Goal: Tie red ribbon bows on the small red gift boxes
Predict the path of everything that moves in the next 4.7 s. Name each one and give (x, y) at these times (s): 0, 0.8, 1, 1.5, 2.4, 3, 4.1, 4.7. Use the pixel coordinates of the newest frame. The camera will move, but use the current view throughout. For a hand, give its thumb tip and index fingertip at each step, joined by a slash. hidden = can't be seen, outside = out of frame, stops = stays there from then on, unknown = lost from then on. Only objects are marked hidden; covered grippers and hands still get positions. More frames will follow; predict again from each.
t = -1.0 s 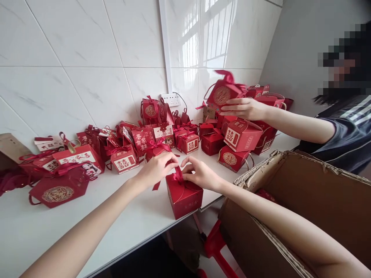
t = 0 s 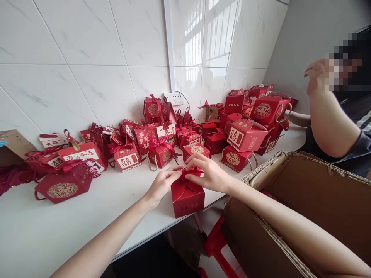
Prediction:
square red gift box with petal top: (187, 194) (188, 194) (189, 194) (187, 194) (189, 193) (186, 192) (174, 196) (197, 168)
left hand: (183, 171)/(189, 175) (175, 183)/(174, 187) (177, 184)/(176, 191) (172, 183)/(170, 195) (168, 184)/(164, 183) (189, 200)/(192, 197) (164, 187)/(163, 176) (169, 192)/(166, 183)
right hand: (186, 176)/(186, 173) (194, 173)/(201, 176) (188, 176)/(206, 185) (191, 181)/(203, 185) (204, 176)/(203, 176) (200, 176)/(206, 178) (192, 193)/(203, 196) (213, 153)/(200, 161)

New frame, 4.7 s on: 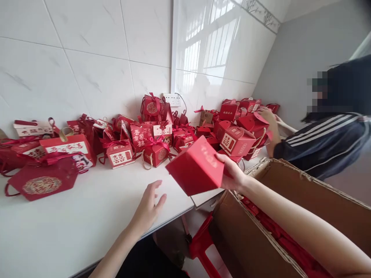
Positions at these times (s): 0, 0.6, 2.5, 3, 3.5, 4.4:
square red gift box with petal top: (196, 168) (231, 180) hidden hidden hidden hidden
hexagonal red gift box with gold emblem: (191, 156) (191, 156) (191, 156) (191, 156) (181, 163) (180, 185)
left hand: (164, 191)/(161, 182) (203, 217)/(222, 209) (258, 239)/(255, 212) (255, 244)/(253, 206) (187, 197)/(169, 178) (170, 176)/(170, 172)
right hand: (213, 154)/(198, 162) (237, 204)/(246, 161) (259, 245)/(254, 235) (209, 164)/(213, 156) (187, 150)/(186, 165) (186, 166)/(186, 166)

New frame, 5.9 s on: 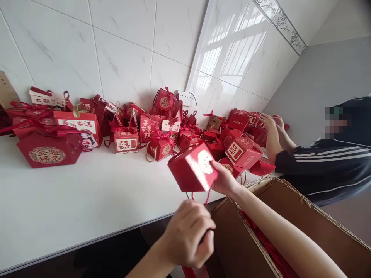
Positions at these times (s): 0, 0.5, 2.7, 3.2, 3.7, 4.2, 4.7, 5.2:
hexagonal red gift box with gold emblem: (193, 168) (273, 177) hidden hidden hidden hidden hidden hidden
hexagonal red gift box with gold emblem: (49, 149) (49, 149) (49, 149) (49, 149) (58, 153) (79, 191) (78, 204) (81, 205)
left hand: (206, 229)/(214, 229) (245, 243)/(255, 231) (154, 238)/(162, 232) (90, 231)/(102, 215) (86, 231)/(86, 210) (12, 203)/(18, 195) (62, 179)/(56, 195) (51, 191)/(44, 206)
right hand: (208, 163)/(196, 163) (298, 178)/(280, 176) unknown

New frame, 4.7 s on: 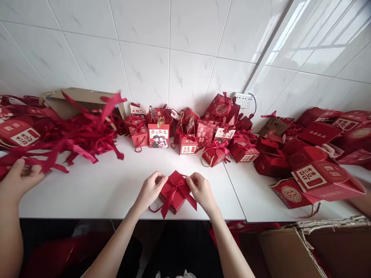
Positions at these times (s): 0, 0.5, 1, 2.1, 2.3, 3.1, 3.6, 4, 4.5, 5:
hexagonal red gift box with gold emblem: (175, 192) (178, 194) (180, 195) (183, 193) (182, 193) (182, 192) (183, 192) (186, 192) (228, 202) outside
left hand: (168, 175)/(164, 183) (167, 184)/(163, 190) (175, 189)/(177, 188) (183, 187)/(183, 187) (182, 187)/(183, 187) (174, 185)/(167, 194) (171, 184)/(168, 196) (173, 181)/(171, 190) (230, 220)/(234, 227) outside
right hand: (187, 175)/(191, 184) (197, 185)/(197, 189) (181, 208)/(182, 222) (205, 185)/(204, 193) (197, 182)/(199, 191) (195, 177)/(201, 185) (193, 178)/(198, 189) (199, 193)/(198, 179) (229, 216)/(259, 196) outside

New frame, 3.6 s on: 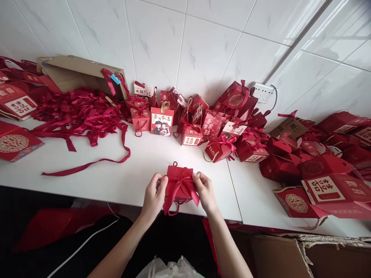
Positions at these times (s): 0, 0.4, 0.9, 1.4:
hexagonal red gift box with gold emblem: (180, 185) (182, 186) (232, 209) outside
left hand: (167, 176)/(162, 188) (170, 173)/(166, 182) (230, 231)/(235, 241) outside
right hand: (192, 172)/(196, 184) (196, 190)/(197, 175) (226, 220)/(270, 209) unknown

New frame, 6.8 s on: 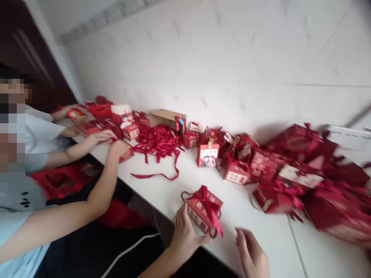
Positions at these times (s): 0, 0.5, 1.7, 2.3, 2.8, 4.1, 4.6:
small red gift box with cream label: (203, 211) (213, 213) (221, 208) hidden hidden hidden hidden
left hand: (207, 239)/(187, 205) (208, 190)/(203, 189) (217, 211)/(214, 213) outside unknown
right hand: (242, 228)/(236, 231) (223, 203)/(229, 212) (217, 229)/(237, 196) unknown

